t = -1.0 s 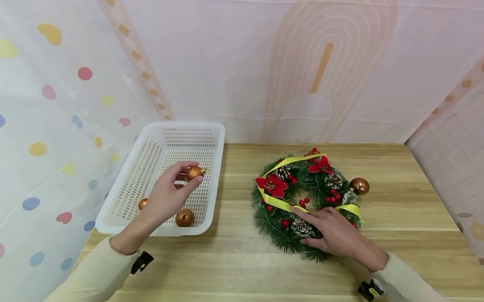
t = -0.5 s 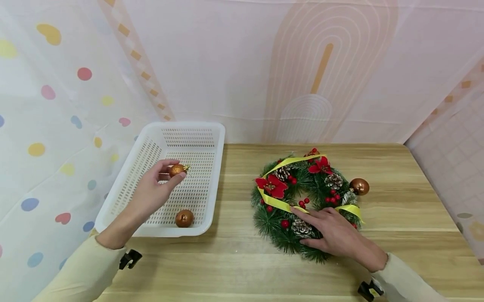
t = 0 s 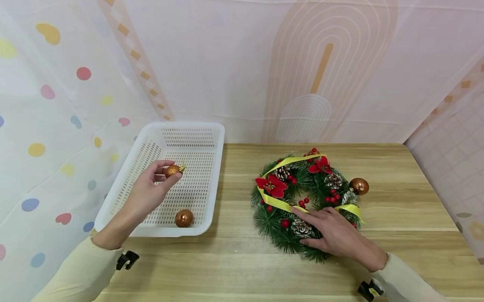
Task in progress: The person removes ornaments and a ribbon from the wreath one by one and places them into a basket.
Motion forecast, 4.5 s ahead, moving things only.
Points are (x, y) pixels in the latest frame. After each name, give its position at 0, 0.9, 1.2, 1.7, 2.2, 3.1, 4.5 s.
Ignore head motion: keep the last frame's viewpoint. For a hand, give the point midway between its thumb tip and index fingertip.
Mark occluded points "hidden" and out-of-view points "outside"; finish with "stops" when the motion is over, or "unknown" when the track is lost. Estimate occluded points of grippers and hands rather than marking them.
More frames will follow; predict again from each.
small copper ball ornament: (172, 172) (194, 160) stops
green Christmas wreath: (306, 206) (305, 205) (302, 202) (300, 202) (304, 204) (301, 203) (296, 204)
left hand: (169, 168) (182, 163) (200, 155) (214, 161) (225, 168) (235, 168) (244, 173)
right hand: (283, 224) (284, 222) (284, 221) (279, 208) (264, 208) (265, 210) (257, 207)

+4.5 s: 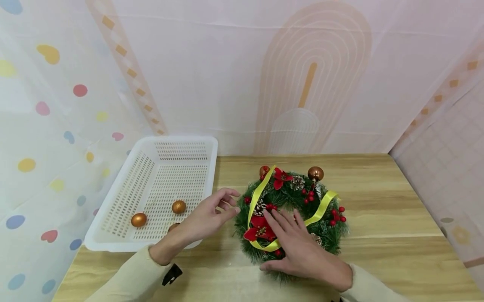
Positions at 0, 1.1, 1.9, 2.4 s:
left hand: (230, 203) (231, 204) (236, 187) (241, 172)
right hand: (251, 236) (250, 237) (263, 248) (263, 247)

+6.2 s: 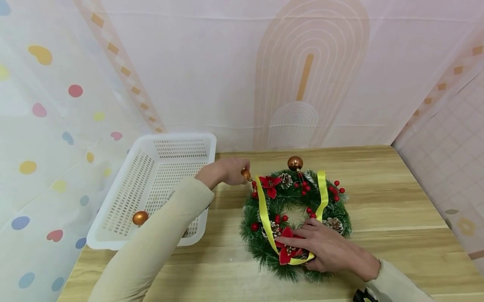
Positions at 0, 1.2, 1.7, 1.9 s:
small copper ball ornament: hidden (241, 176) (234, 174) (231, 172)

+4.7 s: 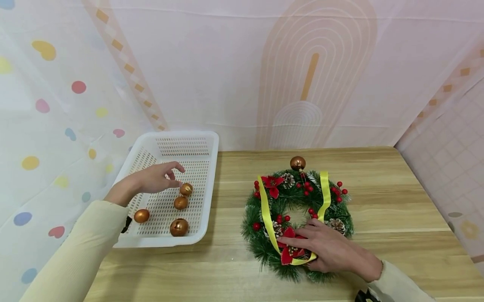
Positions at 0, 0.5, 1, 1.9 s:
left hand: (174, 179) (176, 181) (176, 184) (184, 186)
right hand: (280, 252) (277, 250) (269, 230) (259, 235)

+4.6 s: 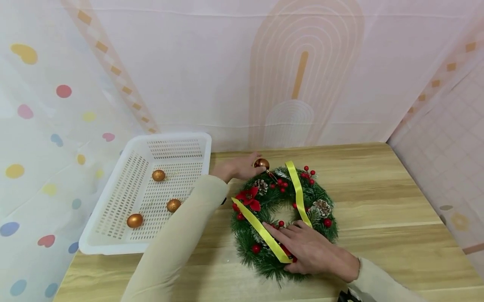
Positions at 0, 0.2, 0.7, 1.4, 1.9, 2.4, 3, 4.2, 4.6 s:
large shiny copper ball ornament: (262, 165) (262, 165) (262, 165) (270, 165) (272, 165) (273, 171) (268, 170) (247, 164) (231, 160)
left hand: (253, 162) (254, 162) (254, 164) (262, 166) (264, 167) (265, 173) (260, 173) (239, 166) (224, 163)

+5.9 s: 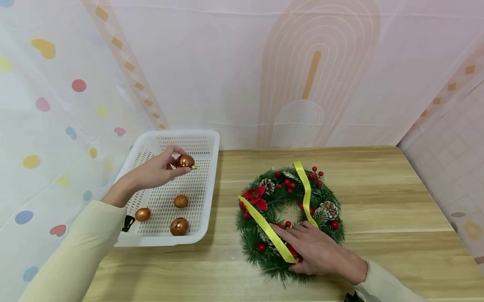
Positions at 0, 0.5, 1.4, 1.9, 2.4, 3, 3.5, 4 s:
large shiny copper ball ornament: (185, 162) (176, 168) (174, 171) (191, 168) stops
left hand: (178, 164) (168, 170) (164, 171) (185, 174) (230, 198) (248, 211) (257, 220) (263, 227)
right hand: (268, 246) (268, 245) (268, 245) (268, 245) (266, 245) (271, 244) (297, 218) (310, 198)

